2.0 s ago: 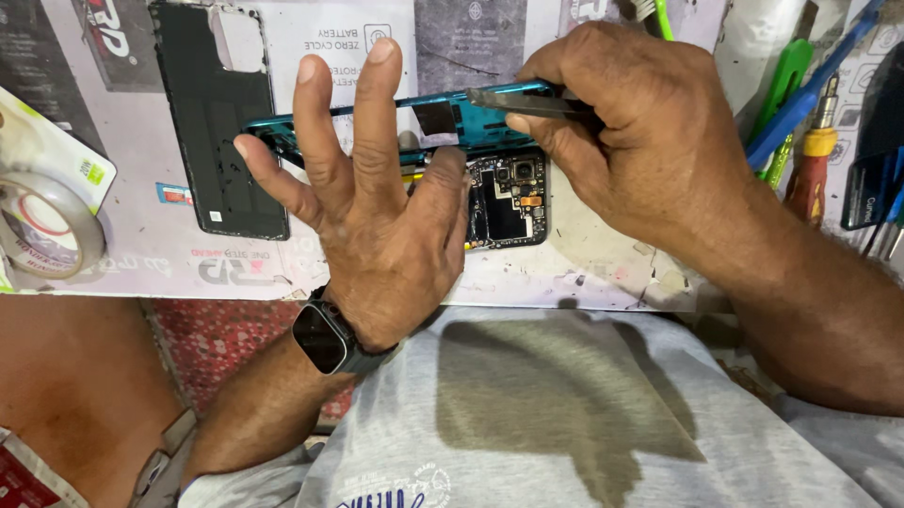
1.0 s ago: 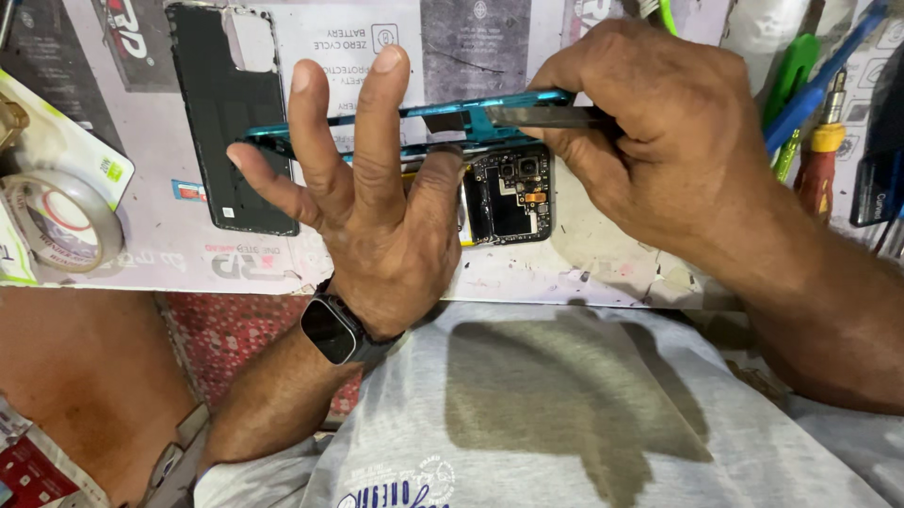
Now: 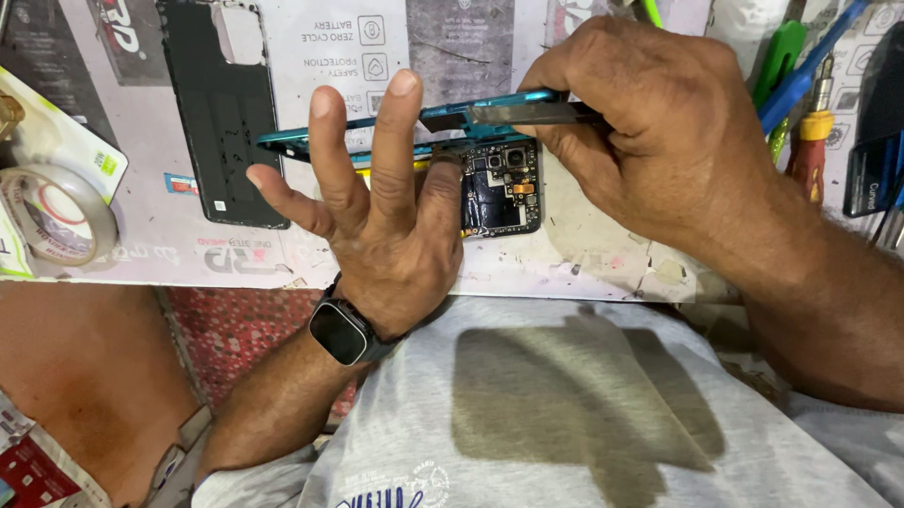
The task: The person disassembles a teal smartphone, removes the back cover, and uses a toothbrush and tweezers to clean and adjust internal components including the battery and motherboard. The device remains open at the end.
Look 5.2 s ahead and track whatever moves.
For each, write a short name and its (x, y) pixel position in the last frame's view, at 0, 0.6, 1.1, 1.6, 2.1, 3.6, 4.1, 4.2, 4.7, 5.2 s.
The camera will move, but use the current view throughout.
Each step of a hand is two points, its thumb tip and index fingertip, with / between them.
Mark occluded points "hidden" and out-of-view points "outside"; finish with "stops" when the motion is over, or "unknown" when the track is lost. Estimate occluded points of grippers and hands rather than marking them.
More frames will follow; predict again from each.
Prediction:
teal phone midframe: (420, 130) (414, 131) (411, 129) (411, 132) (414, 129) (401, 107) (408, 88) (408, 88) (416, 93) (417, 94)
metal tweezers: (541, 113) (541, 121) (535, 124) (543, 110) (536, 112) (537, 102) (532, 176) (532, 174) (538, 148) (488, 132)
left hand: (419, 193)/(438, 191) (439, 188)/(453, 183) (458, 171)/(458, 175) (460, 171)/(461, 173) (463, 169)/(464, 173) (457, 163)/(463, 171) (457, 169)/(459, 178) (457, 172)/(461, 175) (459, 174)/(437, 172) (454, 175)/(414, 145)
right hand: (533, 119)/(549, 103) (532, 123)/(552, 106) (531, 125)/(550, 105) (518, 118)/(544, 100) (522, 120)/(548, 99) (519, 166)/(566, 78) (523, 238)/(534, 142) (521, 240)/(530, 141) (520, 170)/(528, 141) (485, 150)/(488, 123)

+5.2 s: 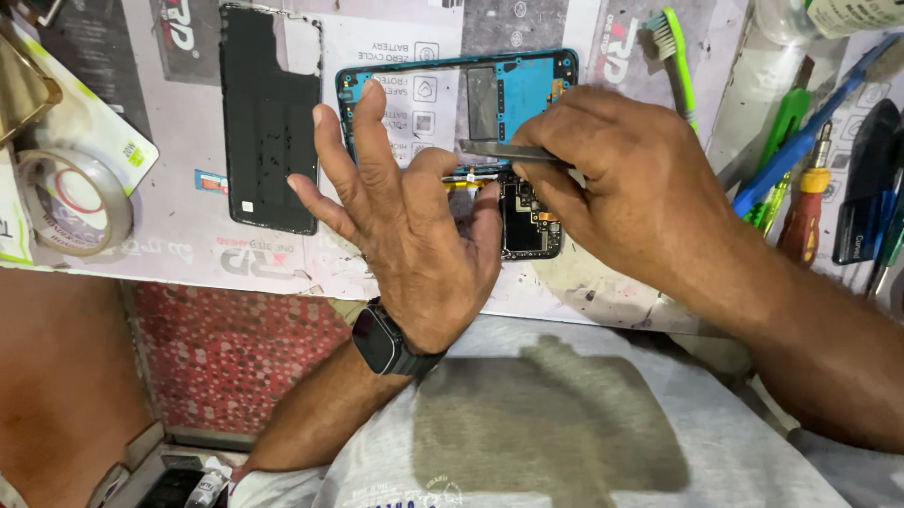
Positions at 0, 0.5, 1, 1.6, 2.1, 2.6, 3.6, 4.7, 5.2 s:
teal phone midframe: (458, 113) (461, 111) (462, 110) (467, 113) (470, 118) (475, 123) (475, 113) stops
metal tweezers: (525, 152) (493, 125) (468, 137) (474, 142) (481, 151) (525, 178) (587, 179) (547, 240) (547, 235)
left hand: (481, 190)/(452, 159) (489, 190)/(455, 165) (491, 191)/(463, 171) (476, 195)/(486, 178) (478, 194)/(495, 176) (474, 190)/(490, 171) (473, 188)/(486, 181) (466, 177)/(485, 165) (466, 171)/(484, 154)
right hand: (520, 168)/(527, 145) (494, 158)/(500, 122) (473, 157)/(477, 134) (487, 164)/(490, 129) (498, 170)/(497, 133) (521, 195)/(513, 145) (552, 196)/(564, 163) (521, 264)/(532, 186) (530, 255)/(539, 178)

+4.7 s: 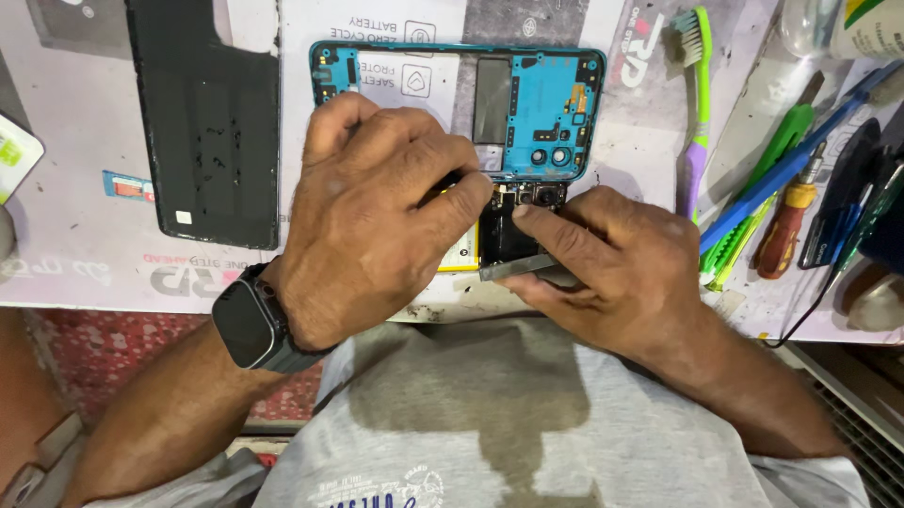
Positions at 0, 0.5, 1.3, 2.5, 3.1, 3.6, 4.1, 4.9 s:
teal phone midframe: (455, 111) (455, 111) (455, 111) (455, 111) (455, 111) (455, 111) (455, 111) (426, 95)
metal tweezers: (534, 264) (534, 259) (527, 255) (511, 257) (509, 258) (507, 257) (511, 255) (585, 64)
right hand: (502, 285)/(522, 207) (511, 274)/(531, 200) (498, 276)/(518, 195) (492, 277)/(500, 196) (489, 275)/(501, 198) (488, 282)/(501, 197) (493, 276)/(524, 202) (580, 92)/(597, 35)

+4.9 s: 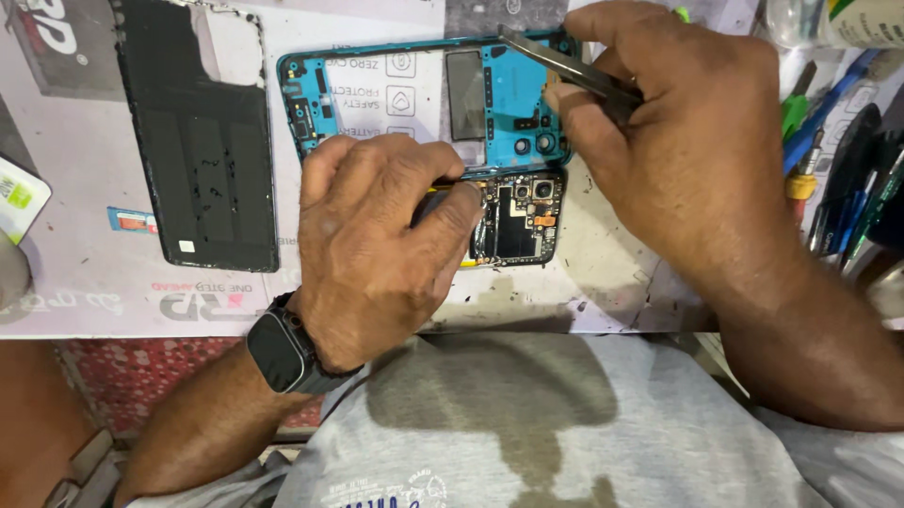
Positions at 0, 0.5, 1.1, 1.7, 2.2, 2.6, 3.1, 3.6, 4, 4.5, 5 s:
metal tweezers: (572, 66) (596, 68) (609, 68) (611, 73) (618, 66) (615, 72) (596, 65) (590, 70) (597, 75) (588, 74) (586, 80)
left hand: (461, 217)/(469, 195) (461, 213)/(468, 192) (462, 216)/(474, 195) (461, 223)/(475, 201) (468, 211)/(475, 197) (470, 228)/(468, 208) (478, 215)/(478, 196) (479, 219)/(475, 199) (483, 227)/(477, 200) stops
right hand: (570, 94)/(580, 37) (578, 84)/(580, 36) (581, 90)/(583, 39) (585, 92)/(589, 40) (590, 88)/(589, 39) (599, 86)/(600, 39) (590, 77)/(585, 37) (587, 83)/(576, 29) (592, 78)/(591, 36) (590, 83)/(590, 46) (582, 88)/(589, 44)

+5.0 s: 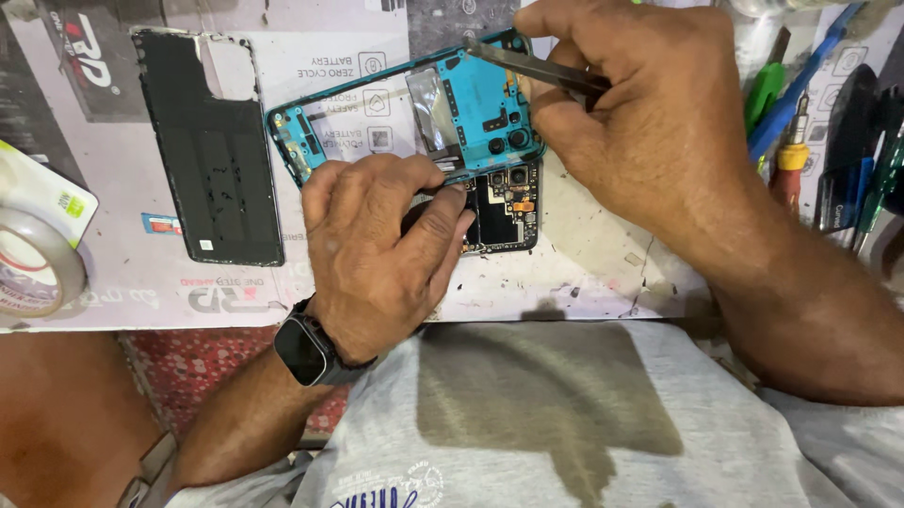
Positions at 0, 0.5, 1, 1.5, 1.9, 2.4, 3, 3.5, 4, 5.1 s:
metal tweezers: (540, 69) (532, 70) (534, 71) (536, 74) (532, 76) (535, 82) (768, 269) (612, 281) (571, 239) (560, 245)
right hand: (539, 78)/(535, 36) (539, 87)/(528, 39) (542, 89)/(530, 35) (547, 90)/(535, 28) (543, 97)/(534, 26) (535, 85)/(536, 31) (679, 330)/(638, 284) (543, 240)/(539, 215) (531, 215)/(542, 202) (518, 217)/(522, 201)

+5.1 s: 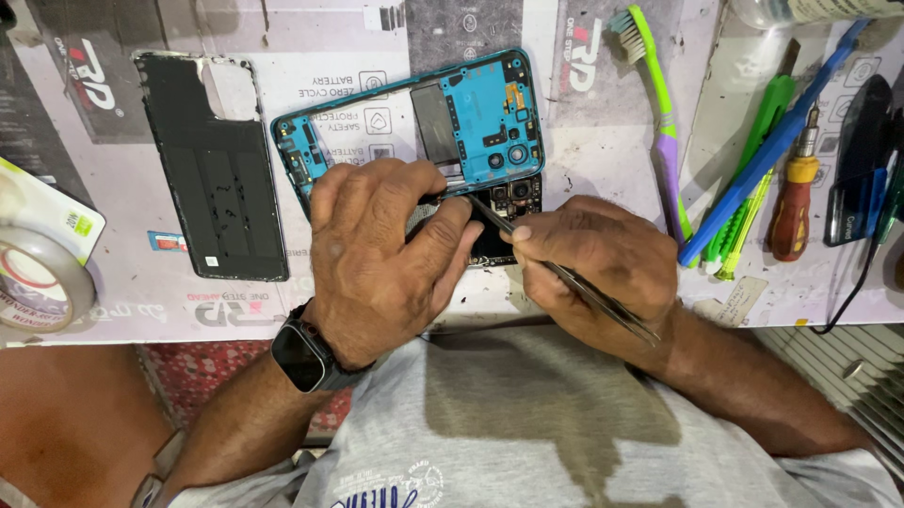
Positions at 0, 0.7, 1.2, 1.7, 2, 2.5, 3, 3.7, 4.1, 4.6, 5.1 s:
metal tweezers: (565, 271) (521, 295) (511, 279) (497, 276) (490, 278) (503, 276) (508, 275) (502, 281) (508, 273) stops
left hand: (476, 233)/(461, 203) (470, 230)/(459, 201) (468, 238)/(459, 208) (462, 235)/(454, 206) (444, 233)/(444, 195) (436, 238)/(433, 194) (430, 238)/(441, 207) (433, 235)/(441, 204) (440, 231)/(441, 207) (440, 234)/(443, 198) (438, 230)/(446, 195)
right hand: (523, 240)/(529, 230) (506, 276)/(493, 213) (512, 295)/(475, 197) (513, 293)/(481, 199) (505, 285)/(477, 205) (513, 286)/(478, 202) (505, 282)/(480, 204) (513, 267)/(480, 203) (513, 283)/(485, 202) (523, 279)/(484, 208) (514, 273)/(484, 202)

